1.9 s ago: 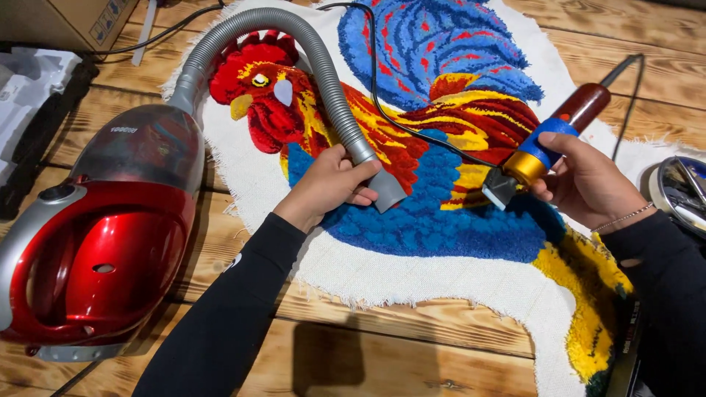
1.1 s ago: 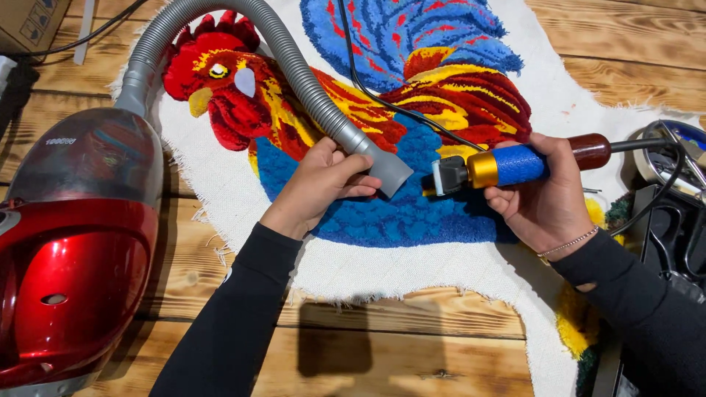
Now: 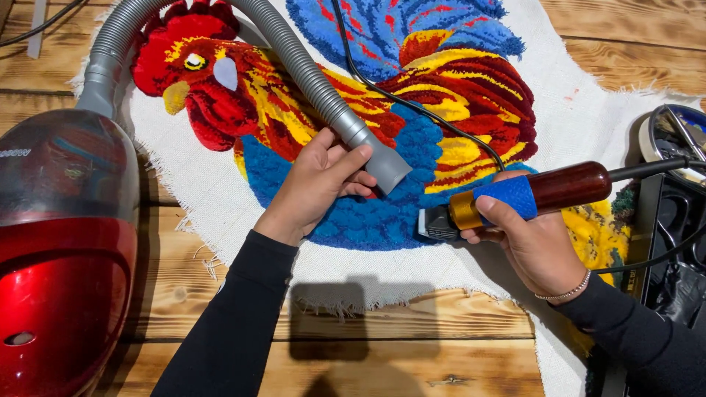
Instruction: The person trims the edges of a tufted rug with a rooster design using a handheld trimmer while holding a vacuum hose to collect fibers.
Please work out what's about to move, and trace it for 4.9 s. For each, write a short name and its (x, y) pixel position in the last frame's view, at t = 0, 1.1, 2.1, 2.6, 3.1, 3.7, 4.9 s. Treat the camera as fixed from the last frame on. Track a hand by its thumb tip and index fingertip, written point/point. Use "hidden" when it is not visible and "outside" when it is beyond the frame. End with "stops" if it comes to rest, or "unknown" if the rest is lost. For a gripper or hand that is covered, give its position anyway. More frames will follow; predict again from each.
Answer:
electric trimmer with blue grip: (514, 198) (507, 200) (502, 203) (516, 219) (502, 225) (504, 223) (495, 209)
grey vacuum hose with nozzle: (296, 64) (303, 75) (305, 83) (299, 88) (289, 95) (283, 94) (279, 98)
left hand: (365, 148)/(366, 137) (364, 148)/(365, 134) (364, 152)/(365, 136) (366, 159)/(362, 146) (363, 164)/(351, 153) (350, 163)/(338, 147) (333, 151)/(327, 147)
right hand: (487, 202)/(494, 187) (479, 198)/(481, 195) (477, 204)/(480, 195) (481, 227)/(509, 191) (463, 237)/(490, 196) (468, 234)/(494, 192) (463, 230)/(476, 184)

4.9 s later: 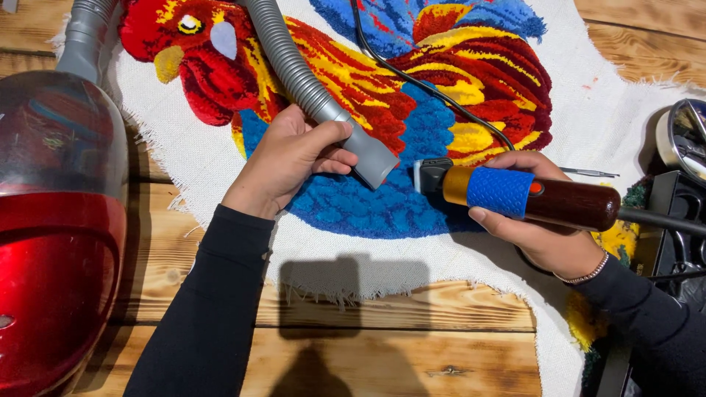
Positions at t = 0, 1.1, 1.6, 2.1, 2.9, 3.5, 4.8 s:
electric trimmer with blue grip: (513, 195) (502, 162) (500, 158) (505, 155) (561, 149) (529, 173) (515, 154)
grey vacuum hose with nozzle: (287, 61) (281, 59) (281, 59) (282, 60) (305, 70) (311, 65) (313, 66)
left hand: (344, 124)/(337, 120) (336, 121)/(334, 118) (335, 119)/(333, 115) (334, 117)/(332, 113) (368, 139)/(363, 135) (366, 130)/(362, 123) (369, 133)/(362, 131)
right hand: (477, 216)/(495, 168) (476, 201)/(473, 155) (473, 197)/(472, 151) (475, 191)/(477, 148) (527, 165)/(531, 132) (503, 177)/(499, 162) (490, 159)/(482, 145)

